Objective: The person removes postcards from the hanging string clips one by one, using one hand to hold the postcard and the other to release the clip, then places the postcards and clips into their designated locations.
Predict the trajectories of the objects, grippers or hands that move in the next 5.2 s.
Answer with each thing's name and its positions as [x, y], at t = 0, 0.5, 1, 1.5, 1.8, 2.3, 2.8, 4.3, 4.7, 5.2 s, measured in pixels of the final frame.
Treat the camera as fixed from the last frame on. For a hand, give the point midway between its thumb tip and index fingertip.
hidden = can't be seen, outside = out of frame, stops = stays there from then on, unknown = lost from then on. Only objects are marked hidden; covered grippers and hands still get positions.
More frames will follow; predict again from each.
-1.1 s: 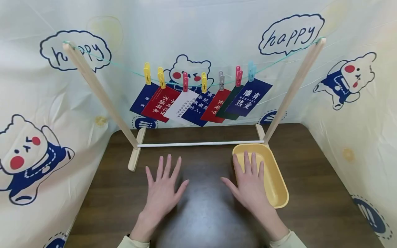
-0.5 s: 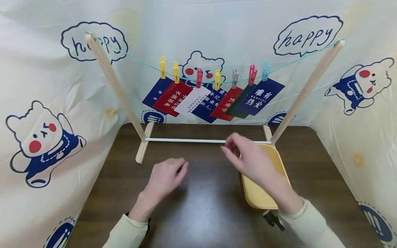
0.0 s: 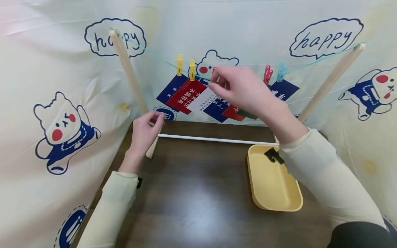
blue postcard with small text: [170, 90] [170, 90] [175, 88] [174, 88] [173, 89] [158, 94] [162, 104] [213, 189] stops
yellow clothespin: [180, 65] [180, 65] [180, 66] [181, 67] [181, 59] [184, 38] [218, 65] [274, 179] [274, 185] [274, 188]
left hand: [158, 117] [158, 86] [165, 88] [163, 88] [159, 88] [139, 89] [141, 100] [197, 188] stops
right hand: [206, 86] [175, 58] [172, 60] [171, 59] [173, 51] [180, 30] [212, 64] [266, 176] [266, 182] [264, 173]

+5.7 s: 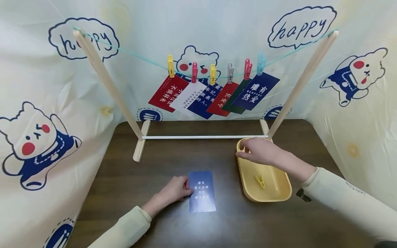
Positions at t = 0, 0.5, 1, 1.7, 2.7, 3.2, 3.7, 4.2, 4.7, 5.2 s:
red postcard with eight large characters: [169, 93] [169, 93] [169, 93] [170, 92] [164, 93] [153, 105] [170, 142] [194, 169] [205, 184] [204, 187]
yellow clothespin: [171, 66] [171, 66] [171, 66] [169, 66] [167, 55] [167, 48] [197, 72] [231, 116] [253, 141] [268, 164]
left hand: [186, 190] [169, 144] [145, 100] [150, 95] [141, 97] [133, 111] [152, 146] [177, 174] [188, 188] [188, 192]
right hand: [233, 154] [203, 122] [168, 59] [159, 61] [158, 47] [159, 41] [193, 71] [227, 116] [248, 140] [260, 161]

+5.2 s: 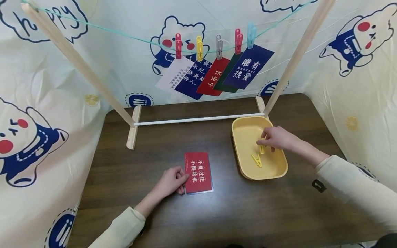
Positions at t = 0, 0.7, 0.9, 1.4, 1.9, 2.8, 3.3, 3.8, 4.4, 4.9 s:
white postcard: [174, 75] [174, 75] [174, 75] [174, 75] [174, 75] [177, 78] [177, 78] [176, 80] [168, 89] [154, 118]
yellow clothespin: [262, 146] [265, 161] stops
red clothespin: [179, 46] [179, 46] [179, 46] [179, 46] [179, 46] [177, 49] [177, 49] [177, 48] [176, 26] [205, 49]
left hand: [182, 178] [181, 180] [182, 180] [178, 168] [158, 102] [160, 81] [159, 80] [160, 82] [151, 91] [137, 121]
right hand: [255, 143] [259, 156] [257, 155] [242, 133] [212, 65] [165, 46] [167, 46] [167, 44] [171, 20] [200, 47]

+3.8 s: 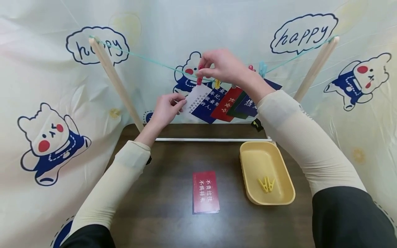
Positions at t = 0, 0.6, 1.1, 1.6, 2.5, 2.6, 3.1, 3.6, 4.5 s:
white postcard: [196, 100] [188, 107] [173, 131] [197, 175] [206, 190] [207, 190] [207, 189] [208, 190] [213, 192]
red clothespin: [200, 75] [203, 60] [224, 77] [247, 124] [260, 176] [261, 181] [260, 190] [256, 189] [256, 189]
left hand: [181, 101] [171, 108] [156, 134] [179, 177] [189, 191] [190, 191] [189, 193] [189, 194] [188, 128]
right hand: [192, 71] [198, 54] [219, 76] [241, 121] [251, 174] [252, 178] [253, 185] [248, 172] [233, 81]

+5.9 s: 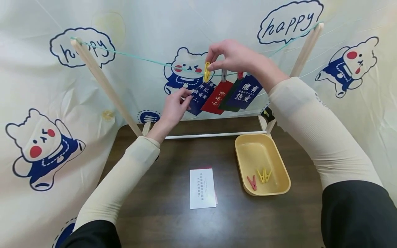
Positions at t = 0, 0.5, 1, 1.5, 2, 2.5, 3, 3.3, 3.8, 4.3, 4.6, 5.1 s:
blue postcard with large text: [199, 96] [195, 99] [184, 115] [187, 137] [195, 161] [198, 177] [200, 181] stops
yellow clothespin: [207, 72] [206, 61] [216, 71] [231, 114] [242, 139] [251, 159] [254, 166] [250, 167] stops
left hand: [186, 95] [177, 99] [168, 118] [171, 142] [181, 165] [185, 182] [185, 190] [185, 189] [185, 189] [187, 135] [194, 108] [206, 94]
right hand: [202, 66] [204, 55] [219, 66] [231, 111] [239, 138] [245, 155] [248, 161] [247, 163] [245, 160] [246, 114] [239, 84] [220, 63]

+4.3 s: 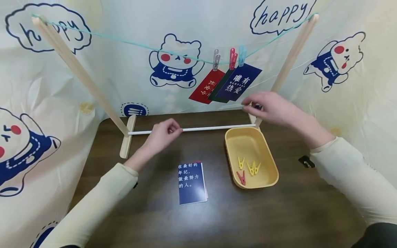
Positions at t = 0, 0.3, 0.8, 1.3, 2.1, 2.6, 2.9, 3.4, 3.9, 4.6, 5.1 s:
red postcard with six large characters: [207, 87] [207, 87] [209, 86] [209, 87] [207, 89] [200, 97] [196, 103] [192, 127] [195, 150] [190, 179] [189, 182]
gray clothespin: [216, 60] [216, 60] [216, 60] [216, 60] [217, 58] [214, 47] [215, 41] [223, 83] [229, 126] [246, 158] [248, 160]
left hand: [175, 131] [183, 102] [196, 87] [196, 87] [193, 90] [186, 98] [182, 106] [176, 128] [179, 150] [174, 180] [172, 189]
right hand: [238, 109] [233, 77] [212, 53] [211, 57] [214, 53] [211, 41] [213, 37] [221, 81] [224, 128] [241, 155] [243, 156]

